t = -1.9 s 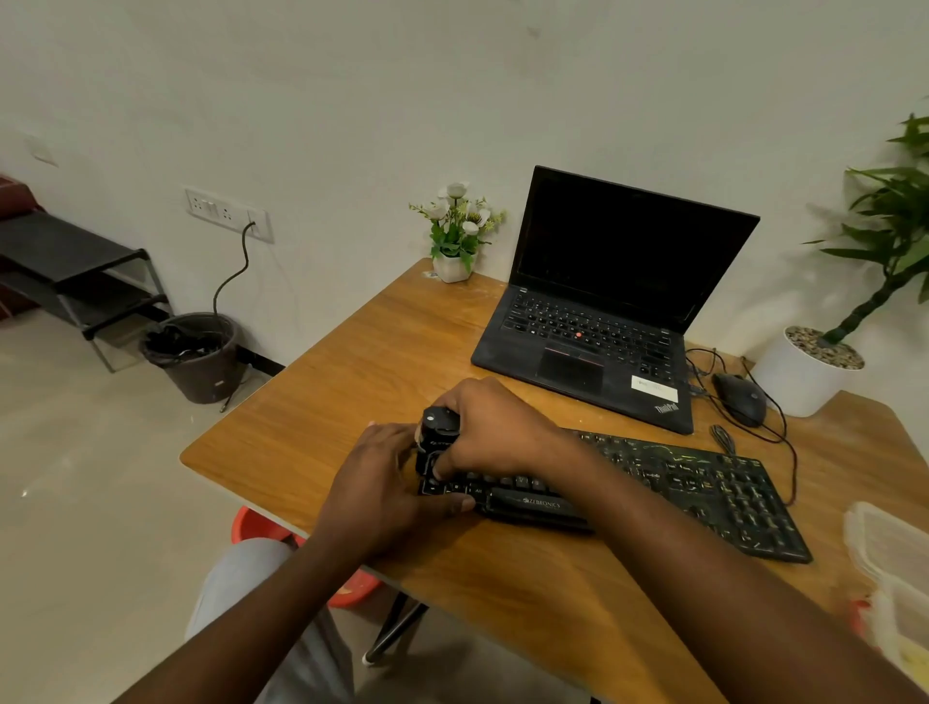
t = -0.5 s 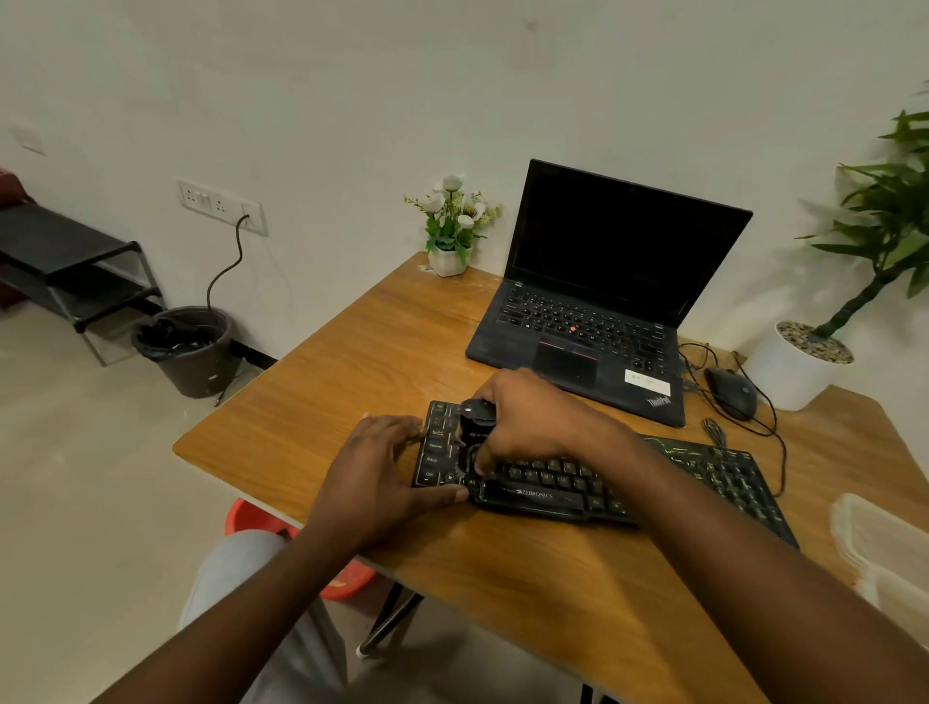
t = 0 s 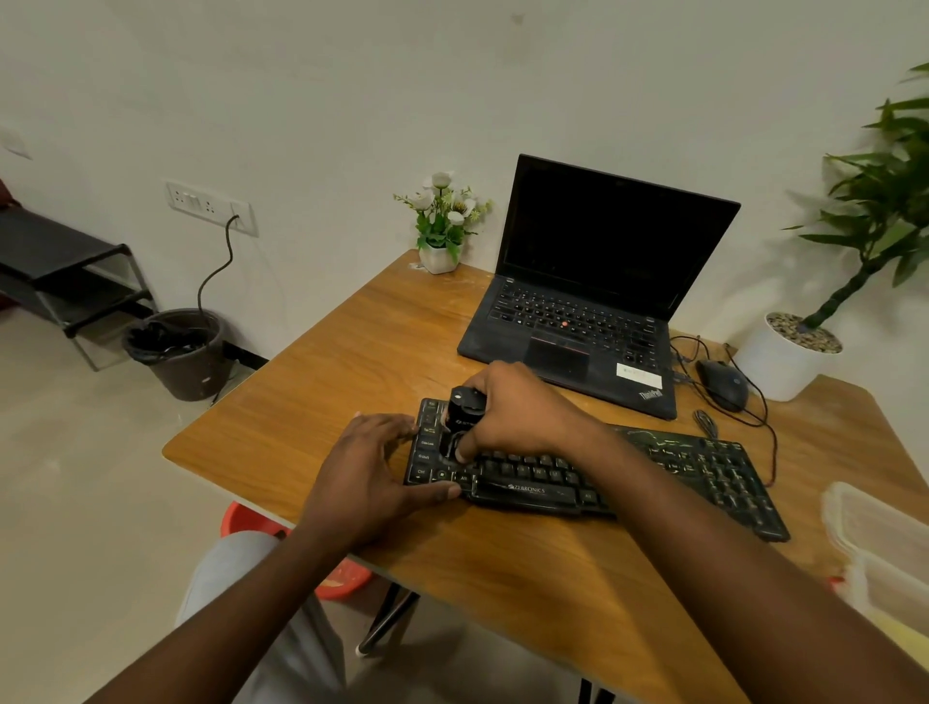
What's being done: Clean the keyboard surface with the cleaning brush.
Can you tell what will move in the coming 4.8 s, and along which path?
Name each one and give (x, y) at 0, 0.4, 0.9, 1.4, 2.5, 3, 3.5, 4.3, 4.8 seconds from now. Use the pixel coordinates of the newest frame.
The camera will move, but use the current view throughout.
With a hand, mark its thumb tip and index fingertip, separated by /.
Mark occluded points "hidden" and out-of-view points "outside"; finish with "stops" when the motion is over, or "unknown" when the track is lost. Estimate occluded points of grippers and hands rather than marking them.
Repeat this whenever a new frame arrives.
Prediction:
black cleaning brush: (462, 421) (501, 409) (511, 410) (521, 420) (523, 431) (513, 425) (483, 450) (461, 436) (468, 447)
right hand: (460, 460)/(463, 427) (495, 450)/(498, 417) (507, 446)/(504, 412) (522, 456)/(519, 424) (520, 469)/(519, 434) (504, 465)/(511, 432) (480, 485)/(481, 453) (456, 475)/(458, 441) (464, 484)/(466, 450)

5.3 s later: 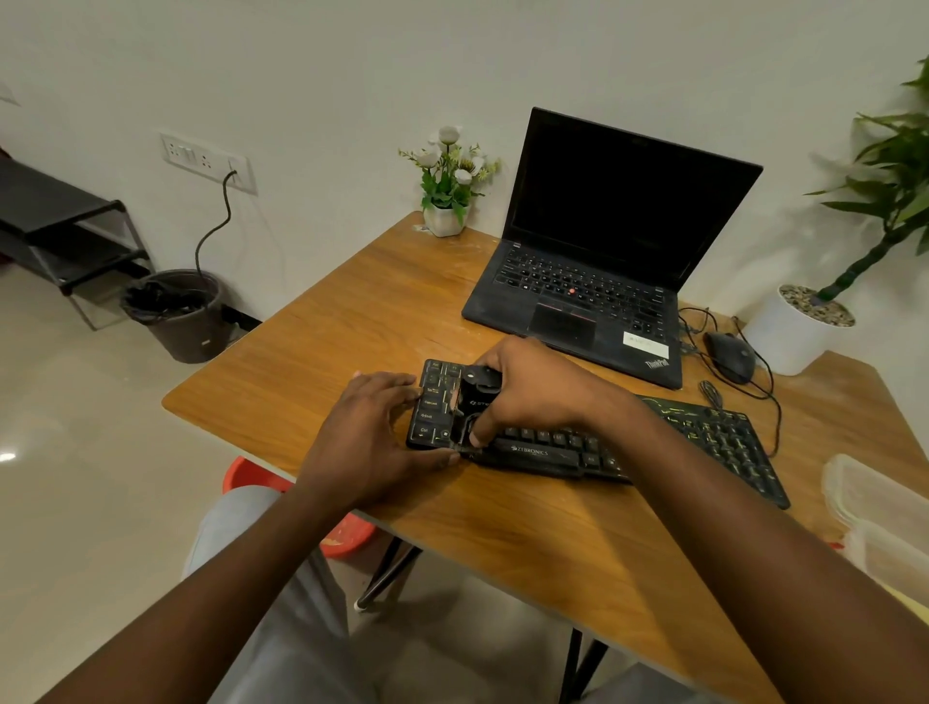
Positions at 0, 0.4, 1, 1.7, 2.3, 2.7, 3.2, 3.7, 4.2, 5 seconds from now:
black cleaning brush: (475, 402) (469, 400) (480, 399) (452, 384) (435, 396) (425, 402) (421, 401) (436, 397) (489, 394) (529, 390)
right hand: (476, 441)/(473, 407) (472, 438)/(471, 403) (483, 438)/(481, 403) (455, 419)/(457, 391) (437, 437)/(439, 404) (428, 438)/(427, 405) (425, 435)/(425, 402) (442, 434)/(445, 404) (489, 436)/(489, 400) (526, 429)/(526, 395)

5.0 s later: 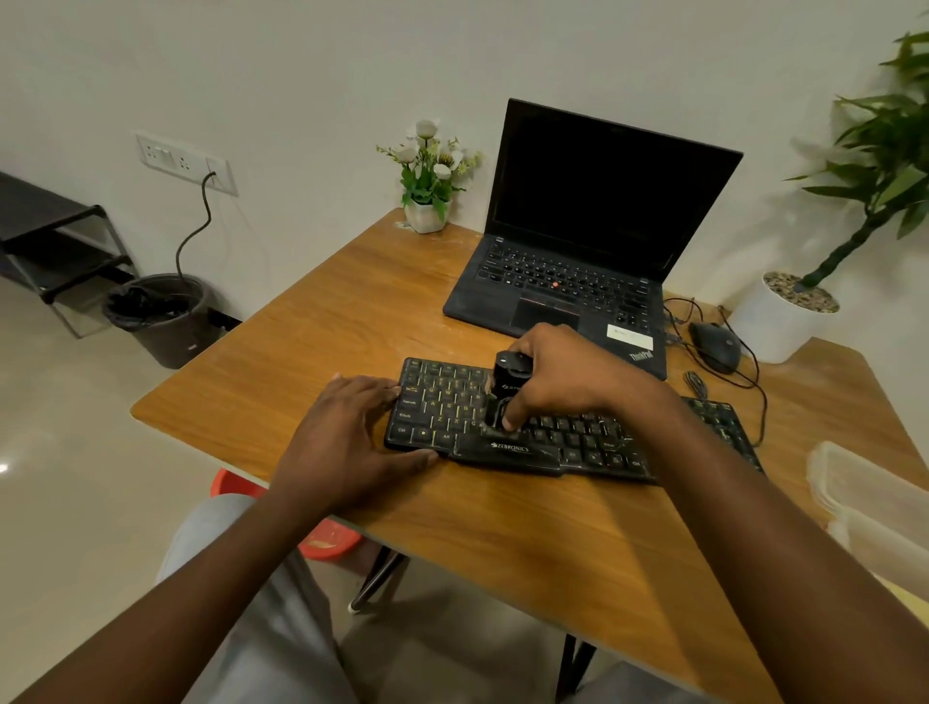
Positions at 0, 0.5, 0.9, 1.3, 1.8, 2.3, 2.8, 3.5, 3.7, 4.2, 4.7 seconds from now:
black cleaning brush: (508, 388) (519, 384) (512, 369) (517, 354) (530, 352) (530, 354) (532, 358) (520, 354) (536, 358) (506, 342) (513, 341)
left hand: (434, 455)/(398, 385) (461, 455)/(416, 349) (458, 452)/(415, 353) (456, 453)/(424, 356) stops
right hand: (505, 427)/(505, 393) (518, 423)/(520, 391) (512, 404)/(512, 374) (516, 385)/(521, 358) (527, 384)/(531, 358) (529, 385)/(533, 359) (531, 391)/(534, 365) (519, 386)/(524, 361) (535, 392)/(537, 363) (502, 372)/(507, 347) (511, 368)/(514, 346)

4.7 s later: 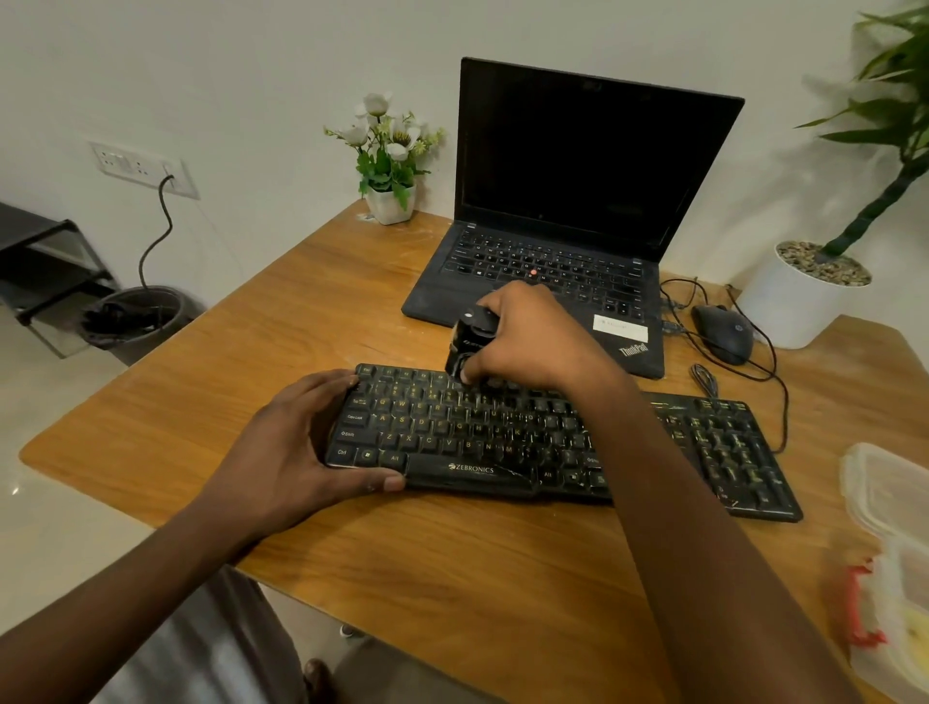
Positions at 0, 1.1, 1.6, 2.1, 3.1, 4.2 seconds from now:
black cleaning brush: (472, 344) (466, 346) (472, 343) (487, 340) (511, 350) (541, 341)
right hand: (471, 376)/(474, 349) (467, 378)/(467, 353) (474, 367)/(472, 349) (488, 371)/(489, 343) (509, 390)/(507, 353) (534, 377)/(533, 340)

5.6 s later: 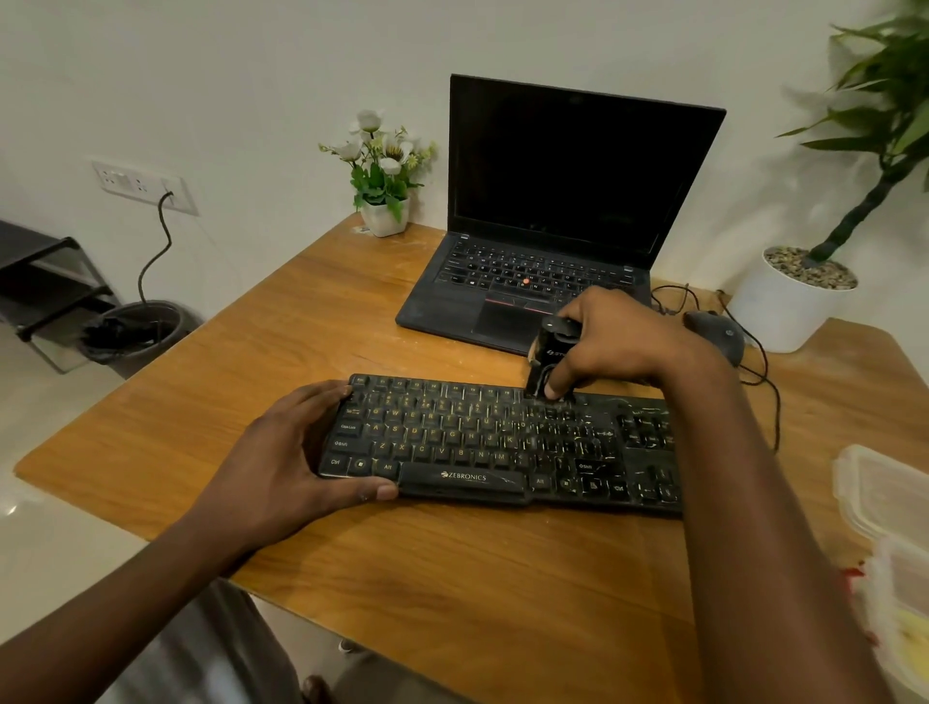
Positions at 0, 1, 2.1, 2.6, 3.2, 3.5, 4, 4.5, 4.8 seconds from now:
black cleaning brush: (552, 359) (579, 361) (547, 376) (553, 372) (542, 386) (492, 385) (501, 386) (511, 400) (501, 392)
right hand: (555, 393)/(549, 359) (580, 396)/(576, 363) (553, 414)/(546, 380) (558, 409)/(549, 375) (552, 423)/(542, 386) (498, 424)/(489, 386) (509, 427)/(500, 391) (524, 440)/(510, 402) (513, 431)/(503, 394)

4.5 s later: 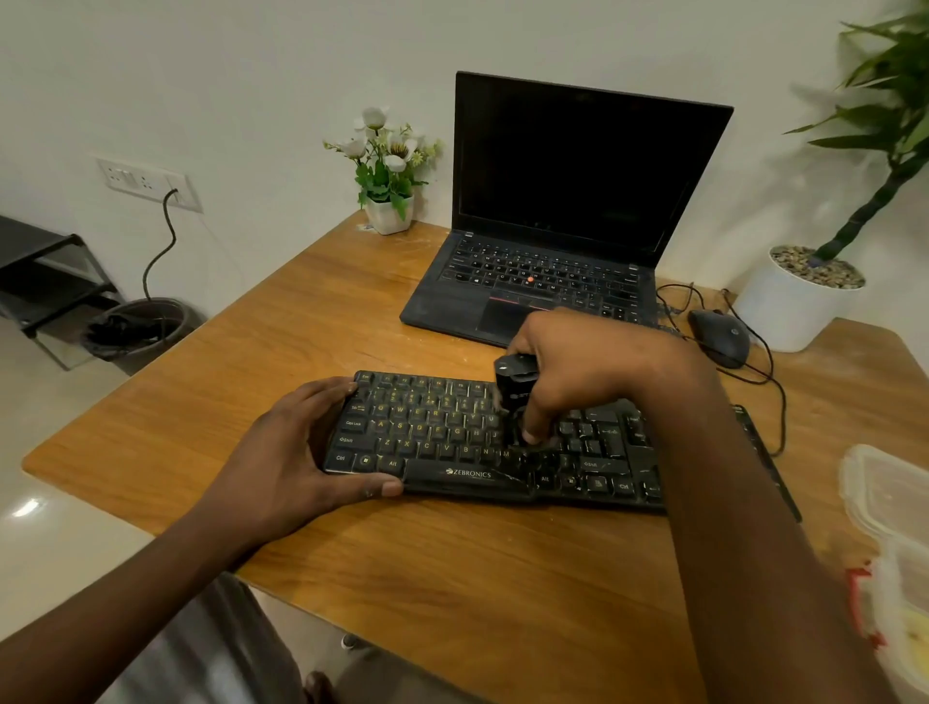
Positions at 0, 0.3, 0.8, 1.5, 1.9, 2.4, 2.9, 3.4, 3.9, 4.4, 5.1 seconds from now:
black cleaning brush: (515, 398) (505, 389) (499, 399) (499, 388) (502, 383) (483, 376) (492, 379) (498, 421) (421, 426) (477, 441) (595, 429)
right hand: (528, 437)/(515, 400) (517, 428)/(508, 391) (512, 437)/(502, 403) (504, 430)/(495, 394) (508, 427)/(504, 389) (489, 412)/(482, 381) (502, 421)/(494, 387) (514, 462)/(502, 423) (428, 469)/(422, 431) (484, 489)/(473, 447) (594, 478)/(578, 430)

